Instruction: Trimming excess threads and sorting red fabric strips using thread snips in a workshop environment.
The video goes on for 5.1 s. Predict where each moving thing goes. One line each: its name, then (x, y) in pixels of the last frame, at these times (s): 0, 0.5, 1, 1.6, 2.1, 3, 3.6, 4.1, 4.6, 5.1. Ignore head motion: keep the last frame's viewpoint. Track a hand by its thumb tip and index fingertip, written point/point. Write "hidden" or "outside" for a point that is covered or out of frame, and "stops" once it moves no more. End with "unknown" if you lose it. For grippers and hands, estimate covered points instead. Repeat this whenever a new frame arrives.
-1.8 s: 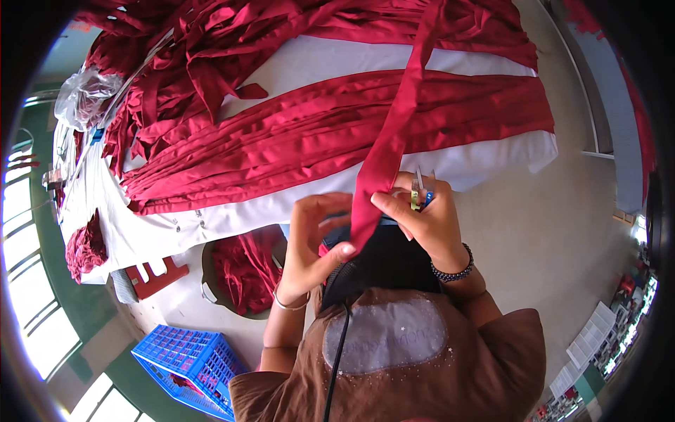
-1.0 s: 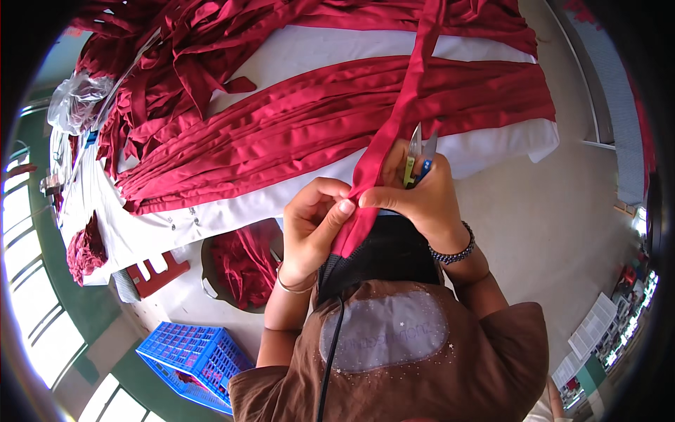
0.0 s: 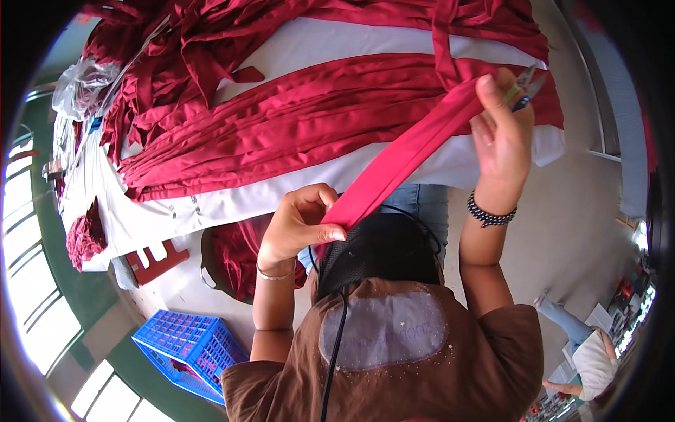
thread snips: (523, 90) (537, 82) (535, 93) (493, 181) (430, 267) (372, 240) (283, 228) (299, 184) (314, 183) (356, 201)
red fabric strip: (443, 118) (435, 116) (443, 111) (409, 129) (153, 160) (191, 342) (214, 352) (263, 372) (308, 371) (246, 263)
left hand: (343, 233)/(337, 215) (320, 212)/(322, 214) (311, 262)/(307, 226) (409, 183)/(441, 155) (154, 173)/(139, 194) (152, 353)/(155, 349) (197, 380)/(198, 376) outside (280, 391)/(283, 387) (229, 246)/(233, 241)
right hand: (479, 74)/(493, 90) (507, 59)/(508, 64) (496, 69)/(502, 81) (301, 322)/(293, 311) (386, 297)/(380, 286) (342, 261)/(332, 254) (280, 235)/(263, 230) (284, 201)/(282, 199) (294, 197)/(295, 195) (329, 206)/(330, 206)

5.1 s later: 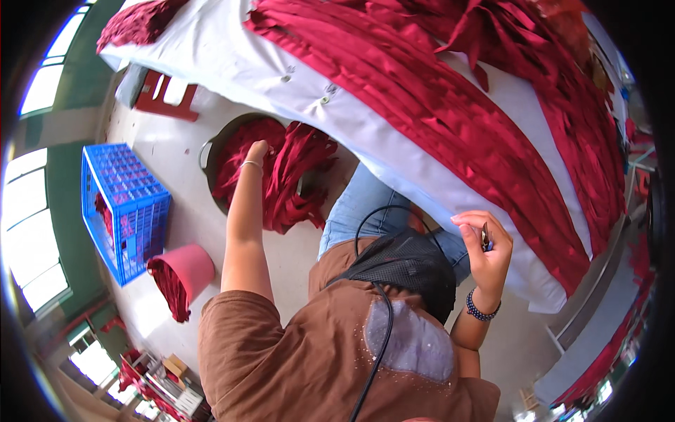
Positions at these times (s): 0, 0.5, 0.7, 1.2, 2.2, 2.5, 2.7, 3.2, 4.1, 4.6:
thread snips: (485, 238) (496, 249) (503, 253) (505, 252) (509, 231) (544, 242) (565, 266) (572, 278) (509, 256) (513, 257)
red fabric strip: hidden hidden hidden (492, 33) (517, 200) (516, 223) (528, 220) (525, 216) (470, 206) (493, 226)
left hand: (268, 143)/(273, 142) (307, 147)/(308, 139) (318, 117)/(325, 111) (387, 210)/(387, 211) (466, 205)/(487, 194) (427, 210)/(438, 201) (373, 151)/(399, 138) (301, 77)/(335, 51) (264, 46)/(272, 6) (556, 333)/(571, 329)
right hand: (464, 221)/(462, 222) (482, 233)/(478, 234) (490, 235)/(489, 234) (503, 233)/(494, 236) (496, 214)/(488, 208) (538, 220)/(527, 200) (557, 245)/(563, 232) (575, 273)/(575, 262) (501, 241)/(500, 257) (504, 240)/(500, 236)

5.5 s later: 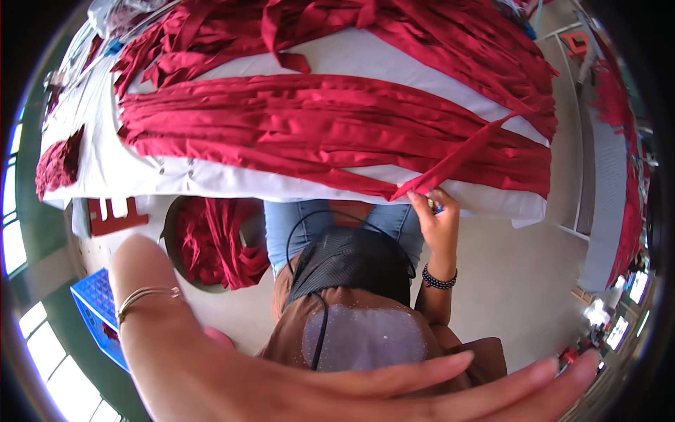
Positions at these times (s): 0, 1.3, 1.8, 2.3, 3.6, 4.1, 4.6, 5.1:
thread snips: (435, 205) (444, 206) (426, 204) (438, 207) hidden (318, 245) (385, 237) (382, 216)
red fabric strip: (380, 189) (391, 184) (376, 186) (380, 190) (403, 166) (255, 277) (137, 310) (166, 390)
left hand: outside (429, 392)/(528, 316) outside (187, 170)/(171, 149) (363, 188)/(362, 198) (103, 369)/(81, 363) (88, 390)/(92, 392) (144, 415)/(150, 420)
right hand: (414, 191)/(426, 208) (420, 190)/(431, 209) (405, 191)/(419, 207) (416, 195)/(431, 217) (400, 261)/(403, 249) (311, 257)/(294, 229) (347, 233)/(339, 221) (352, 206)/(347, 206)

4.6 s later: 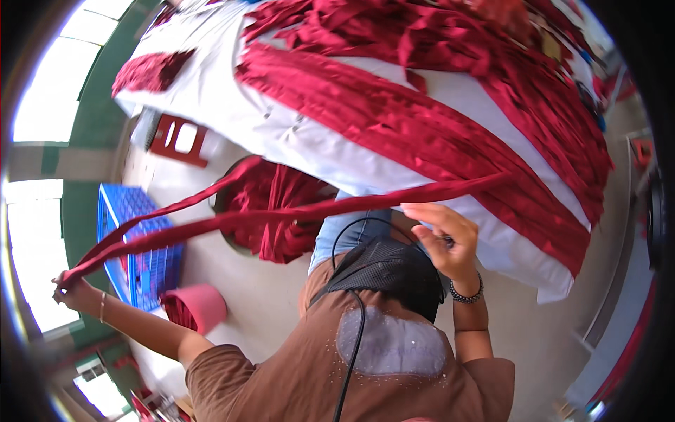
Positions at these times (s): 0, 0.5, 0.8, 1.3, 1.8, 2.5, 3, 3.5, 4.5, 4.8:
thread snips: (445, 238) (444, 225) (459, 229) (463, 237) (490, 240) (500, 220) (524, 221) (507, 190) (402, 53) (422, 52)
red fabric strip: (158, 238) (146, 322) (207, 263) hidden hidden hidden hidden hidden hidden hidden
red fabric strip: hidden hidden hidden hidden hidden (443, 18) (472, 166) (443, 152) hidden hidden
left hand: (66, 279)/(69, 283) (110, 332)/(112, 340) (166, 240)/(161, 240) (274, 151)/(274, 146) (307, 200)/(305, 196) (428, 27)/(423, 19) (355, 177)/(337, 157) (283, 103)/(284, 98) (353, 30)/(359, 22) (340, 23)/(344, 12)
right hand: (415, 226)/(413, 213) (422, 210)/(417, 209) (440, 215)/(433, 216) (445, 222)/(440, 223) (481, 216)/(468, 223) (500, 196)/(481, 208) (518, 197)/(511, 180) (494, 174)/(501, 157) (396, 55)/(400, 40) (408, 49)/(411, 46)

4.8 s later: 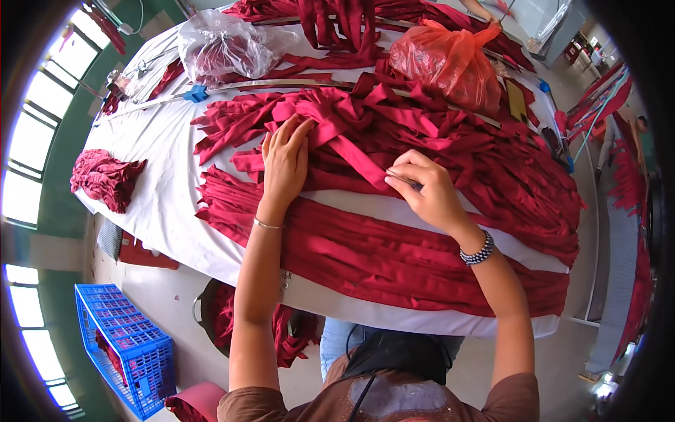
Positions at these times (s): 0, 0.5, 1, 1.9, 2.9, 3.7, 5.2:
thread snips: (406, 181) (473, 234) (475, 208) (443, 162) (485, 302) (513, 257) (417, 227)
red fabric strip: (361, 164) (423, 208) (427, 205) (427, 205) hidden hidden hidden
red fabric strip: hidden hidden hidden (427, 168) (425, 239) (399, 203) (384, 256)
left hand: (305, 140)/(308, 124) (355, 177)/(355, 145) (283, 159)/(287, 162) (295, 146)/(284, 142) (350, 159)/(351, 149) (192, 130)/(210, 101) (387, 252)/(381, 235)
right hand: (391, 179)/(393, 174) (449, 225)/(446, 215) (459, 192)/(462, 178) (436, 167)/(444, 161) (473, 295)/(474, 289) (498, 245)/(504, 239) (423, 226)/(438, 235)

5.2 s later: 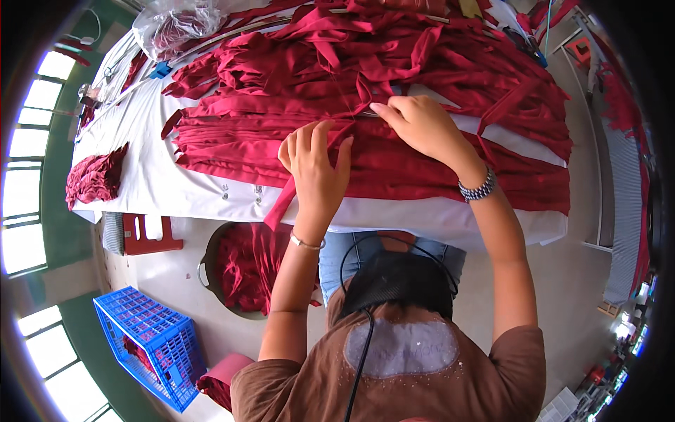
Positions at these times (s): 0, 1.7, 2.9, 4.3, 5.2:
thread snips: (374, 113) (377, 106) (433, 146) (437, 228) (432, 235)
red fabric strip: (341, 133) hidden (334, 139) (415, 178) (413, 188)
right hand: (378, 109)/(400, 119) (373, 103)/(404, 117) (410, 169)/(408, 140) (429, 237)/(444, 223) (425, 242)/(445, 230)

